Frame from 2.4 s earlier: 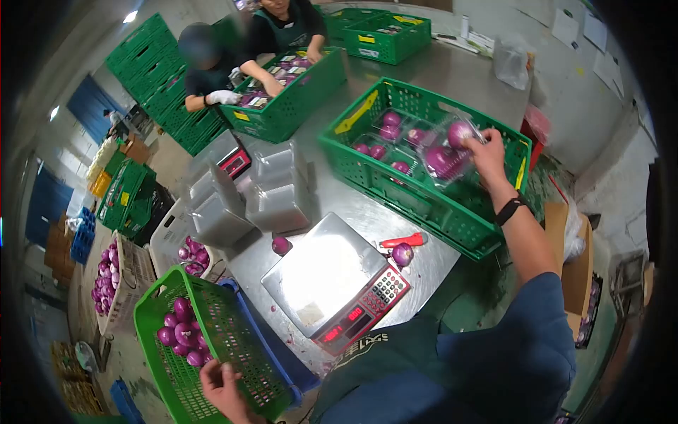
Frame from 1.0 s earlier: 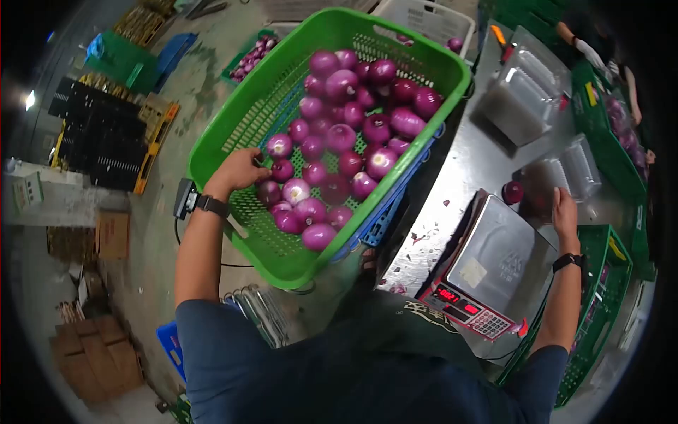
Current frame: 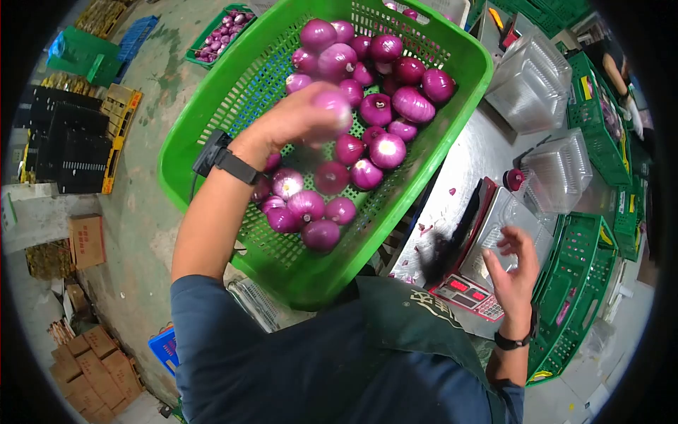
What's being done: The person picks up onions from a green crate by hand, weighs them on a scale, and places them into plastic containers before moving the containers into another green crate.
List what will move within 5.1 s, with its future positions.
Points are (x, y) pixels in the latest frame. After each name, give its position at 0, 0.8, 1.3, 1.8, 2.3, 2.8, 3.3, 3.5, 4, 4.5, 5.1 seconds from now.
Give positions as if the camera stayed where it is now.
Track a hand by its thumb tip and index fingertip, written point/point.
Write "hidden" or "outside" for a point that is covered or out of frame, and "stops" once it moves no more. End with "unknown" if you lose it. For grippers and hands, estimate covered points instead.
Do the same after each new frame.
clear plastic clamshell container: (515, 228) (515, 228) (515, 228) (515, 228) (505, 243) (492, 262) (560, 305) (580, 350) (575, 345) (569, 340) hidden
red onion: (328, 109) (528, 266) (531, 269) (515, 266) (514, 261) (545, 288) (572, 314) (584, 361) hidden hidden hidden
red onion: (388, 149) (379, 140) (518, 230) (506, 270) (501, 266) (492, 262) (557, 315) (578, 345) hidden hidden hidden
left hand: (341, 127)/(346, 103) (389, 156)/(395, 130) (526, 276)/(536, 207) (507, 287)/(526, 261) (481, 268)/(473, 253) (482, 279)/(479, 276) (529, 332)/(533, 324) (554, 339)/(556, 331) outside outside outside
right hand: (481, 257)/(506, 227) (552, 282)/(544, 255) (531, 291)/(559, 275) (523, 293)/(544, 279) (552, 245)/(552, 236) (511, 305)/(521, 284) (571, 336)/(570, 334) (578, 367)/(577, 372) (545, 348)/(547, 351) (561, 341)/(565, 339) (562, 180)/(563, 179)

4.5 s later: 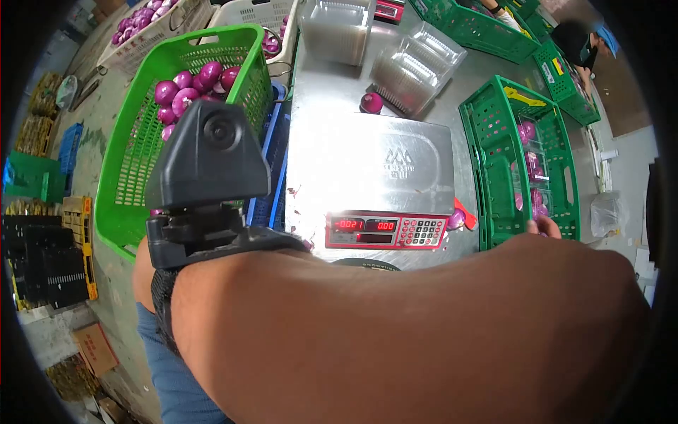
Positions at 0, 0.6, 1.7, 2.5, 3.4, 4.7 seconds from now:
clear plastic clamshell container: hidden (406, 72) (373, 149) (373, 149) (373, 149) (380, 160)
dark red onion: hidden (130, 184) (183, 167) (383, 152) (371, 174) (400, 169)
red onion: hidden hidden hidden (157, 157) (216, 122) (364, 178)
left hand: (459, 401)/(458, 383) (193, 327)/(185, 296) (180, 158)/(180, 145) (162, 148)/(158, 151) (226, 157)/(224, 91) (340, 183)/(323, 164)
right hand: (531, 223)/(537, 218) (407, 68)/(415, 68) (324, 176)/(331, 150) (381, 143)/(383, 134) (382, 165)/(384, 140) (426, 151)/(440, 142)

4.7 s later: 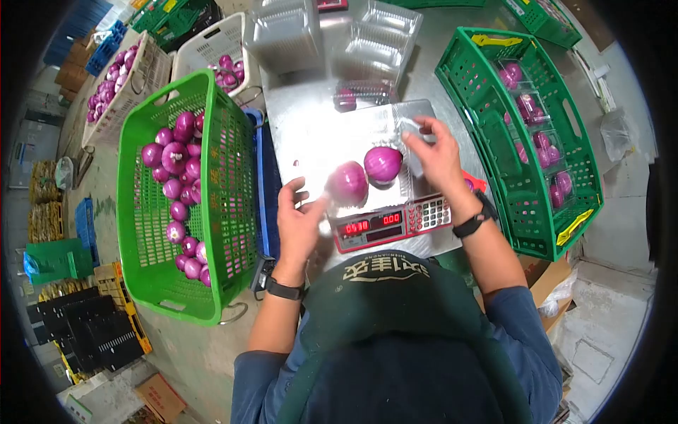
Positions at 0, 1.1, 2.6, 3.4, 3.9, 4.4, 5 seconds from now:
clear plastic clamshell container: (366, 157) (392, 124) (526, 64) hidden hidden hidden (523, 64)
dark red onion: (382, 163) (428, 104) (533, 56) hidden hidden hidden hidden
red onion: (349, 184) (395, 151) (528, 60) hidden hidden hidden hidden
clear plastic clamshell container: hidden hidden hidden (369, 57) (362, 131) (364, 144) (364, 144)
dark red onion: (213, 207) (213, 207) (213, 207) (213, 207) (215, 205) (168, 185) (314, 154)
left hand: (326, 197)/(306, 182) (380, 202)/(370, 195) (201, 260)/(211, 270) (182, 257)/(176, 256) (218, 218)/(208, 197) (161, 188)/(174, 178) (242, 211)/(239, 195)
right hand: (403, 138)/(416, 122) (446, 141)/(467, 117) (516, 70)/(531, 56) (361, 63)/(374, 62) (371, 176)/(377, 163) (228, 202)/(218, 158) (285, 183)/(307, 132)

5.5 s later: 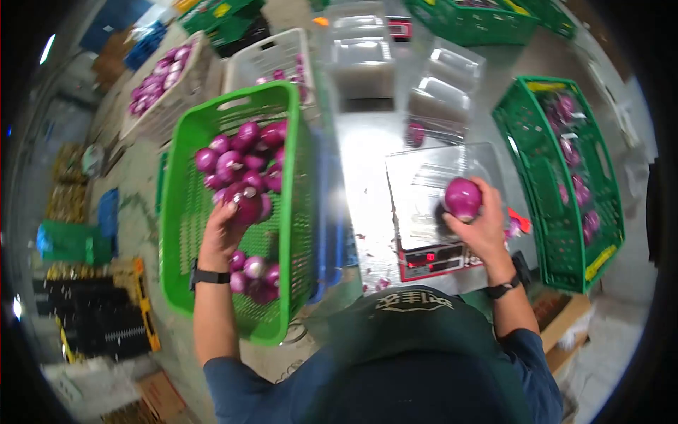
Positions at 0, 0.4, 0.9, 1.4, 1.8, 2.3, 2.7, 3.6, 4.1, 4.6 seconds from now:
clear plastic clamshell container: (436, 185) (436, 185) (436, 185) (444, 181) (442, 211) (468, 177) (576, 137) (584, 137) hidden hidden
dark red onion: (463, 198) (464, 205) (469, 203) (464, 201) (466, 207) (492, 165) (577, 122) (586, 137) hidden hidden
red onion: (243, 204) (403, 214) (443, 213) (438, 214) (437, 213) (469, 192) (570, 150) (579, 141) hidden hidden
left hand: (237, 207)/(250, 186) (423, 247)/(402, 184) (451, 226)/(445, 195) (423, 248)/(419, 236) (416, 243)/(412, 241) (455, 238)/(445, 232) (468, 218)/(464, 207) (229, 290)/(223, 294) (238, 282)/(228, 277) (266, 284)/(269, 271)
right hand: (450, 217)/(472, 180) (463, 226)/(476, 189) (476, 216)/(487, 184) (479, 167)/(478, 144) (494, 238)/(490, 206) (520, 219)/(526, 183) (604, 145)/(603, 139) (576, 143)/(593, 142) (474, 93)/(471, 85) (442, 104)/(455, 104)

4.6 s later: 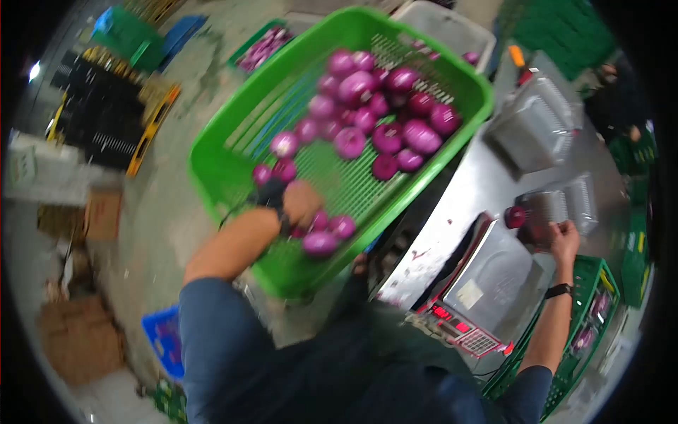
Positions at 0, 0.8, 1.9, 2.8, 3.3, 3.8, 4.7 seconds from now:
clear plastic clamshell container: (553, 212) (504, 271) stops
large red onion: (312, 217) (337, 167) (510, 296) (496, 287) (500, 294) (500, 294) (506, 311)
red onion: hidden hidden hidden (293, 144) (322, 114) (515, 349) (533, 329)
left hand: (303, 221)/(313, 210) (336, 185)/(340, 150) (308, 148)/(300, 143) (299, 154)/(287, 132) (325, 128)/(320, 100) (485, 353)/(526, 325) (496, 327)/(517, 297)
right hand: (554, 223)/(559, 232) (459, 308)/(482, 290) (504, 303)/(523, 283) (478, 298)/(516, 279) (520, 314)/(532, 305) (503, 365)/(529, 320) (517, 337)/(545, 314)

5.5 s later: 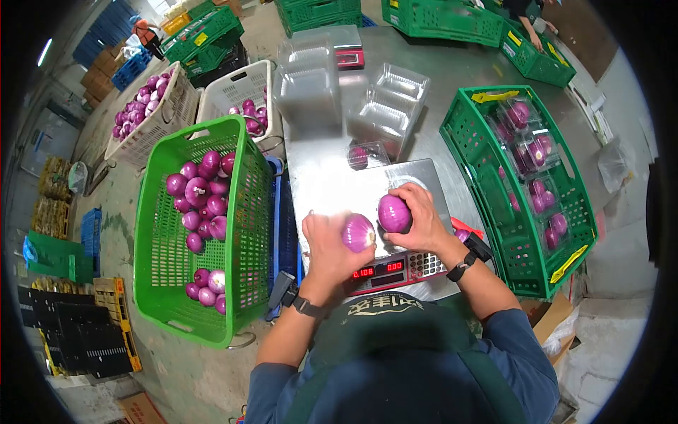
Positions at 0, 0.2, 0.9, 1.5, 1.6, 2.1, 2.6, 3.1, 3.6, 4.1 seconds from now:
clear plastic clamshell container: (373, 201) (373, 201) (371, 227) (379, 220) (384, 206) (533, 143) (555, 192) (547, 188) stops
large red onion: (357, 232) (359, 234) (351, 235) (358, 224) (366, 214) (522, 151) (553, 193) hidden hidden hidden
red onion: (394, 213) (388, 220) (386, 220) (394, 204) (405, 194) (542, 136) (564, 188) hidden hidden hidden
left hand: (371, 247)/(352, 217) (370, 245)/(353, 217) (337, 272)/(336, 263) (350, 259)/(341, 258) (360, 258)/(350, 255) (341, 234)/(335, 230) (215, 246)/(214, 248) (160, 291)/(156, 296) (203, 283)/(197, 275) (226, 286)/(219, 269)
right hand: (392, 237)/(393, 194) (388, 242)/(387, 202) (409, 219)/(396, 183) (420, 237)/(421, 218) (422, 227)/(433, 206) (555, 150)/(562, 149) (567, 186)/(581, 195) (555, 158)/(562, 152) (393, 123)/(394, 113) (382, 122)/(392, 122)

